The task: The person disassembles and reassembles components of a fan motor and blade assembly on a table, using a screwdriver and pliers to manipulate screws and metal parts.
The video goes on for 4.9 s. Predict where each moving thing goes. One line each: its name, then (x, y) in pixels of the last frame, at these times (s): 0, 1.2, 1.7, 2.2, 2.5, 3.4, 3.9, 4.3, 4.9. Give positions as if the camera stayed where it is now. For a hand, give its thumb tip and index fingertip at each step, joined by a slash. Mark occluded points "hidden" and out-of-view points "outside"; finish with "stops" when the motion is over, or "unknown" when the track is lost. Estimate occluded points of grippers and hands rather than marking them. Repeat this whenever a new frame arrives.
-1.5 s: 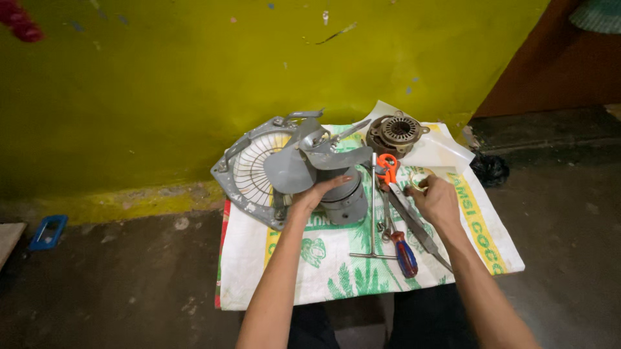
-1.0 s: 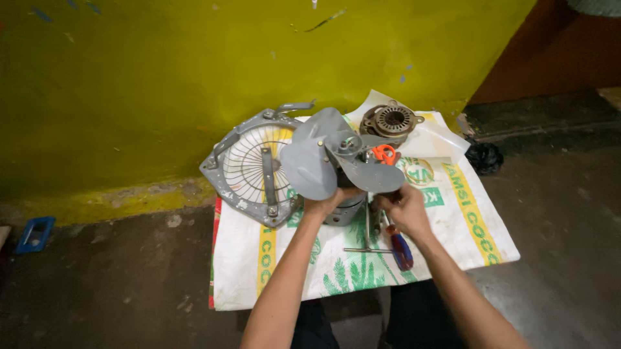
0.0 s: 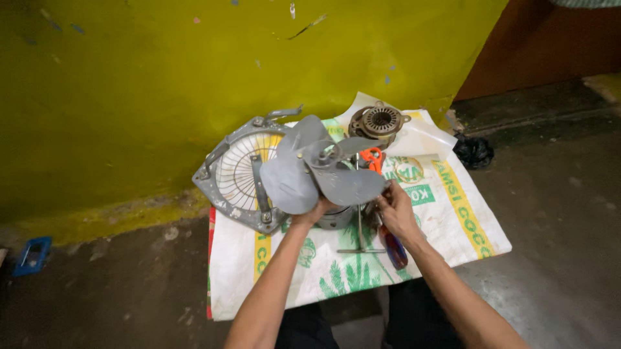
gray fan motor with blades: (328, 176) (320, 173) (322, 167) (322, 167) (321, 168) (327, 168) (339, 178) (344, 176) (323, 174)
small hammer with reddish-brown handle: (378, 202) (387, 136) (411, 138) (395, 145) (403, 137) (379, 175) (400, 171) (409, 181) (399, 154)
left hand: (340, 188)/(334, 178) (322, 182)/(319, 172) (333, 181)/(327, 166) (335, 185)/(329, 168) (333, 185)/(326, 169) (357, 179)/(345, 179) (333, 194)/(328, 189) (335, 179)/(332, 173) (311, 165)/(308, 158)
right hand: (378, 195)/(379, 189) (383, 137)/(392, 141) (398, 138)/(403, 143) (384, 141)/(394, 147) (397, 135)/(403, 139) (379, 171)/(384, 165) (397, 173)/(400, 170) (407, 180)/(406, 177) (397, 150)/(398, 149)

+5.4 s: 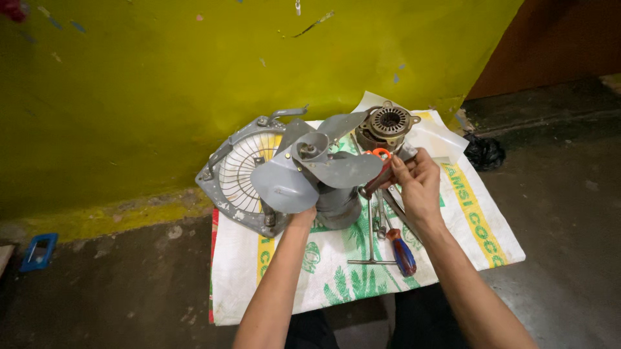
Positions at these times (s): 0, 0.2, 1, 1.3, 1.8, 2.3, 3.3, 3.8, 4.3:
small hammer with reddish-brown handle: (386, 174) (385, 176) (382, 175) (370, 173) (363, 193) hidden hidden hidden hidden
left hand: (313, 167)/(308, 159) (313, 170)/(307, 162) (314, 174)/(304, 165) (315, 172)/(304, 163) (315, 171)/(303, 161) (315, 162)/(301, 152) (327, 176)/(317, 161) (324, 167)/(312, 165) (327, 167)/(317, 165)
right hand: (394, 156)/(394, 160) (392, 160)/(391, 161) (391, 159)/(392, 158) (378, 158)/(380, 155) (355, 172)/(354, 165) (344, 192)/(350, 166) (353, 207)/(359, 164) (343, 214)/(367, 162) (344, 213)/(368, 168)

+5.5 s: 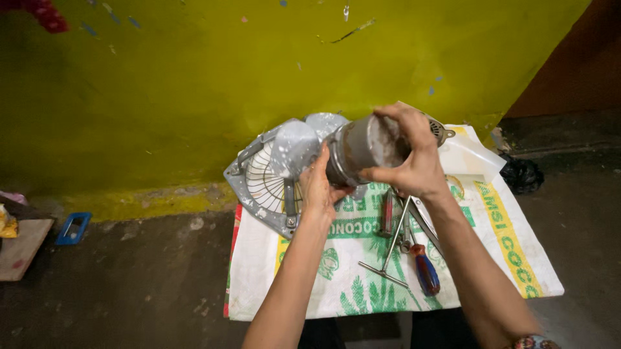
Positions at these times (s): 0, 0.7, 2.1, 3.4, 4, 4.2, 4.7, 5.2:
gray fan motor with blades: (349, 152) (376, 167) (358, 175) (354, 171) stops
left hand: (322, 146)/(335, 148) (379, 208)/(339, 147) (382, 197)/(316, 152) (377, 195)/(314, 151) (371, 189)/(315, 151) stops
right hand: (366, 174)/(380, 112) (372, 167)/(378, 113) (353, 174)/(339, 145) (361, 171)/(357, 121) (344, 196)/(386, 136) (354, 196)/(391, 129) (359, 187)/(405, 129) (357, 190)/(385, 144)

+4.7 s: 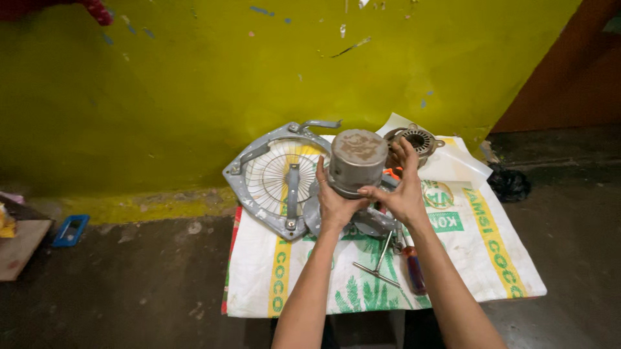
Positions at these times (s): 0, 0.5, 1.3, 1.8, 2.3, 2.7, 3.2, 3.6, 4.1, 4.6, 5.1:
left hand: (373, 198)/(317, 158) (371, 197)/(321, 158) (374, 195)/(324, 159) (376, 196)/(324, 158) (374, 196)/(326, 158) (376, 194)/(326, 158) (375, 194)/(327, 158) (375, 195)/(328, 161) (365, 202)/(329, 151) (371, 201)/(341, 147) (373, 194)/(337, 157)
right hand: (360, 191)/(404, 138) (358, 194)/(385, 151) (376, 187)/(386, 159) (368, 192)/(388, 152) (373, 186)/(397, 153) (367, 186)/(388, 158) (361, 190)/(385, 157) (364, 191)/(384, 158) (376, 184)/(381, 158) (389, 187)/(385, 169) (387, 186)/(381, 169)

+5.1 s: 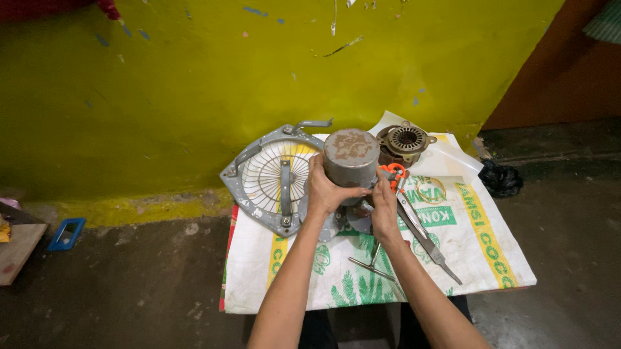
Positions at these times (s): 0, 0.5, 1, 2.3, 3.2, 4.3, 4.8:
left hand: (366, 191)/(331, 155) (367, 191)/(331, 158) (367, 190)/(328, 157) (365, 192)/(329, 157) (369, 192)/(328, 160) (359, 200)/(321, 164) (364, 194)/(322, 157)
right hand: (380, 182)/(375, 167) (380, 182)/(375, 167) (385, 182)/(392, 167) (376, 183)/(377, 166) (378, 183)/(377, 166) (331, 169)/(346, 121) (335, 164)/(343, 124)

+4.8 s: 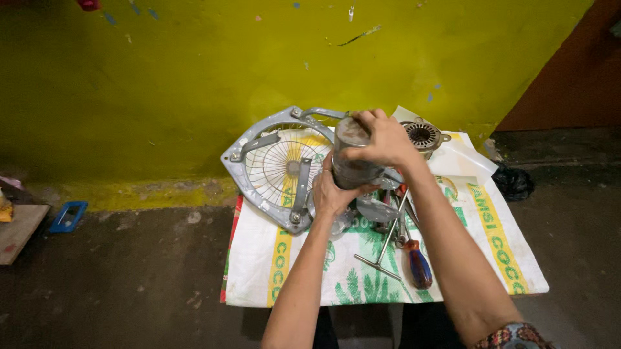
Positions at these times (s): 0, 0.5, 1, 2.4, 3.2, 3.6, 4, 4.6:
gray fan motor with blades: (356, 169) (357, 166) (363, 164) (360, 160) (349, 154) stops
left hand: (375, 189)/(332, 149) (375, 189)/(340, 155) (372, 188)/(341, 158) (364, 184)/(335, 158) (362, 160)/(316, 150) (367, 123)/(338, 106) (360, 123)/(332, 106) (359, 124)/(331, 107)
right hand: (346, 157)/(356, 116) (343, 151)/(361, 116) (361, 160)/(376, 116) (357, 190)/(374, 157) (357, 175)/(363, 147) (343, 174)/(363, 147) (336, 173)/(371, 147) (371, 140)/(378, 141)

